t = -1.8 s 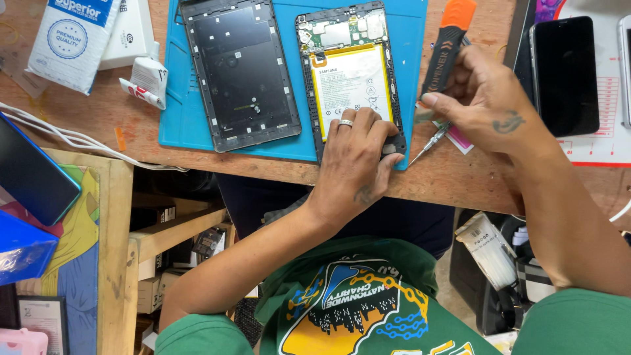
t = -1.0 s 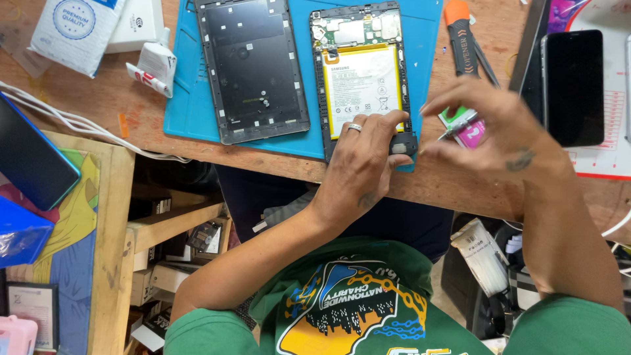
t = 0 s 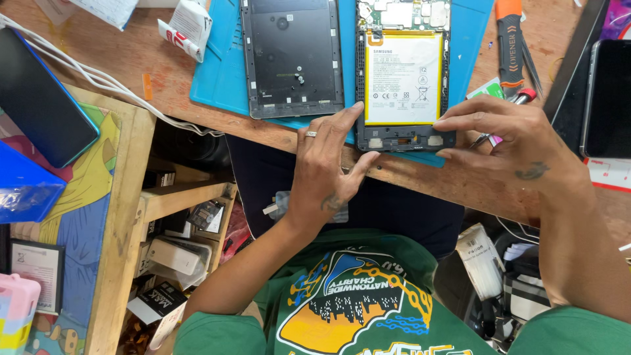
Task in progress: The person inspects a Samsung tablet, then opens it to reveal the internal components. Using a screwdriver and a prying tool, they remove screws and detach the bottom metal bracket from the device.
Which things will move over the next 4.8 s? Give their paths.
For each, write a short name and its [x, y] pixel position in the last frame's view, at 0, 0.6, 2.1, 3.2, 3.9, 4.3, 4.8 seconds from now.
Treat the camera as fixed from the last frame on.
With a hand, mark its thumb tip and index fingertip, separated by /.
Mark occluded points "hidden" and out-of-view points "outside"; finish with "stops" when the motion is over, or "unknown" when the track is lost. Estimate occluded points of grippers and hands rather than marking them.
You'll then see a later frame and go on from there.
black tablet bottom bracket: [405, 138] [403, 137] [407, 136] [510, 51] [503, 56] [473, 76] [465, 83]
left hand: [376, 157]/[358, 105] [376, 154]/[355, 104] [381, 152]/[354, 107] [357, 139]/[353, 120] [356, 139]/[353, 124] [372, 117]/[373, 99] [445, 32]/[443, 24]
right hand: [446, 157]/[437, 123] [448, 157]/[433, 132] [421, 159]/[421, 120] [530, 62]/[488, 62] [521, 66]/[483, 68] [508, 94]/[485, 116] [496, 100]/[457, 112]

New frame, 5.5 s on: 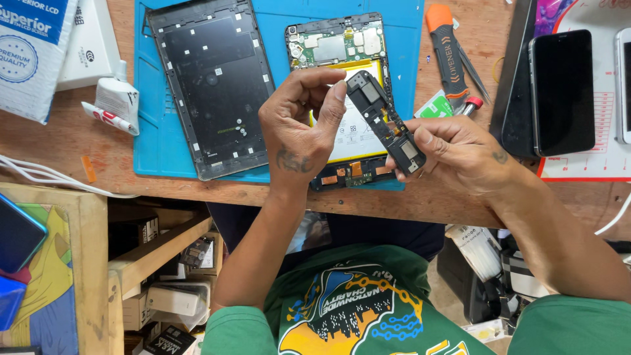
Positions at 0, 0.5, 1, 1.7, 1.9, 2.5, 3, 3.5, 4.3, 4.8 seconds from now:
black tablet bottom bracket: [385, 122] [409, 86] [416, 83] [416, 90] [414, 96] [386, 118] [377, 118] [376, 118] [373, 118] [373, 123]
left hand: [344, 87]/[341, 75] [329, 83]/[328, 70] [331, 89]/[332, 80] [393, 133]/[389, 104] [390, 128]/[388, 99] [352, 108]/[357, 102] [341, 96]/[342, 90] [385, 147]/[375, 99] [374, 141]/[362, 100] [377, 144]/[366, 104]
right hand: [424, 133]/[389, 138] [432, 108]/[407, 107] [428, 112]/[414, 102] [411, 130]/[402, 116] [405, 136]/[396, 120] [432, 108]/[429, 89] [415, 120]/[421, 64] [413, 126]/[418, 65] [412, 133]/[420, 71] [413, 136]/[417, 74]

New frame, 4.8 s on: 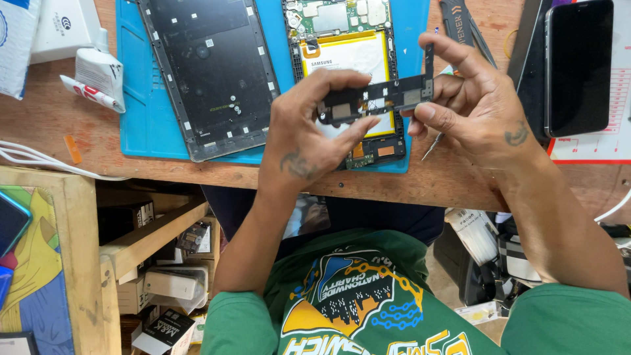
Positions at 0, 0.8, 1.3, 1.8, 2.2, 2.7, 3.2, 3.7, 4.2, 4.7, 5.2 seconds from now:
black tablet bottom bracket: [375, 100] [355, 179] [353, 181] [360, 188] [356, 202] [369, 218] [392, 191] [391, 184] [398, 188] stops
silver screwdriver with red cap: [436, 143] [436, 143] [436, 143] [436, 143] [436, 143] [482, 139] [496, 141] [502, 166] stops
metal tweezers: [483, 44] [483, 44] [483, 44] [483, 44] [483, 44] [483, 44] [483, 44] [479, 22] [525, 61] [472, 215] [481, 180]
left hand: [378, 121]/[367, 77] [362, 203]/[338, 169] [359, 204]/[336, 172] [356, 214]/[343, 180] [356, 220]/[344, 190] [364, 232]/[360, 206] [383, 206]/[382, 179] [383, 201]/[378, 187] [392, 206]/[387, 200] stops
right hand: [418, 113]/[424, 44] [408, 185]/[388, 118] [406, 188]/[387, 122] [413, 197]/[392, 134] [440, 149]/[441, 123] [450, 142]/[458, 133] [471, 132]/[479, 120] [492, 42]/[498, 33] [526, 93]/[544, 87] [438, 209]/[461, 205] [451, 187]/[457, 176]

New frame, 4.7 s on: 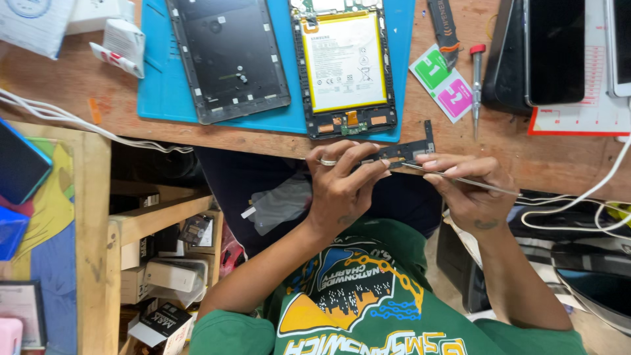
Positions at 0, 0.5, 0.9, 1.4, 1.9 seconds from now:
metal tweezers: [461, 179] [470, 151] [471, 150] [496, 129] [428, 105]
right hand: [431, 178]/[451, 170] [444, 160]/[448, 150] [458, 161]/[465, 135] [479, 142]/[469, 136] [424, 112]/[421, 105]

